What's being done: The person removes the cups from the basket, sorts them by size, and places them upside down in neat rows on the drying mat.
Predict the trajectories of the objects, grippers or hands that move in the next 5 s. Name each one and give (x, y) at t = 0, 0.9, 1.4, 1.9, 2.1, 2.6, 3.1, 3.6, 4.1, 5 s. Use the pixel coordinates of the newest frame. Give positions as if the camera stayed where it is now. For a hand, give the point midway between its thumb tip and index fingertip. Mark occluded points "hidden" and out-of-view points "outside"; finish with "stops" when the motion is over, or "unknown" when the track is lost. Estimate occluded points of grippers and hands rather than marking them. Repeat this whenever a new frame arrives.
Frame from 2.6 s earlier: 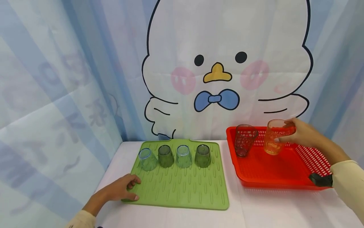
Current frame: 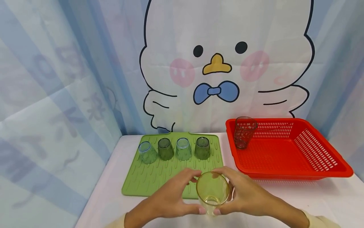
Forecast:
tall yellow glass: (212, 191) (207, 193) (207, 193) (204, 192) (202, 190) (204, 185) (203, 188) (202, 191) (206, 189) (191, 180)
left hand: (205, 188) (206, 192) (206, 191) (199, 187) (195, 185) (188, 182) (186, 188) (183, 192) (154, 179) (137, 178)
right hand: (213, 189) (208, 193) (205, 206) (208, 206) (213, 198) (221, 186) (221, 183) (218, 183) (218, 180) (192, 171)

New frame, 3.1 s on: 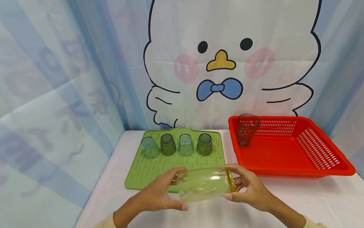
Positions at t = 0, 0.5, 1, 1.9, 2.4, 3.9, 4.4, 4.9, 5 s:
tall yellow glass: (205, 184) (204, 187) (208, 184) (193, 175) (171, 164) (150, 160) stops
left hand: (189, 184) (186, 187) (157, 174) (140, 173) stops
right hand: (223, 180) (220, 179) (220, 176) (195, 166) (171, 155) (148, 150) (148, 150) (161, 148) (168, 147)

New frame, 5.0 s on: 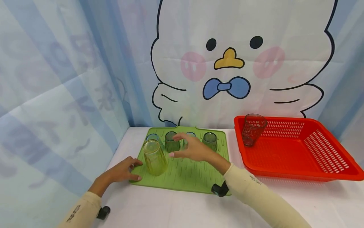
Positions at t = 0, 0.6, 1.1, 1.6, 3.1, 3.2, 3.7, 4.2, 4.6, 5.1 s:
tall smoky gray glass: (253, 130) (253, 130) (253, 130) (254, 129) (246, 139) (239, 146) (219, 172) (212, 177) (210, 181) (211, 185)
left hand: (144, 171) (144, 171) (144, 171) (144, 171) (168, 183) (173, 183) (193, 179) (203, 180) (207, 182) (207, 184)
right hand: (173, 146) (233, 136) (256, 120) (255, 124) (248, 137) (242, 145) (219, 173) (213, 179) (209, 184) (213, 186)

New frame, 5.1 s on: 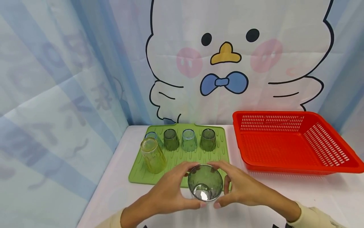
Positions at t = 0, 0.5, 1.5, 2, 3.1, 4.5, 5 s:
tall smoky gray glass: (205, 183) (207, 185) (203, 182) (207, 178) (209, 177) (201, 161) (188, 150)
left hand: (204, 181) (206, 184) (197, 178) (193, 175) (179, 182) (144, 167) (144, 168)
right hand: (210, 183) (204, 192) (212, 189) (223, 182) (225, 173) (203, 153) (187, 143)

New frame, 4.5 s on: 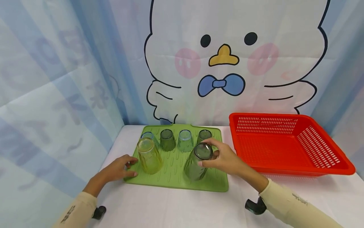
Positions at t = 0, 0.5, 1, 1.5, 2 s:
tall smoky gray glass: (198, 161) (185, 151) (179, 153) stops
right hand: (200, 153) (185, 144) (177, 144) stops

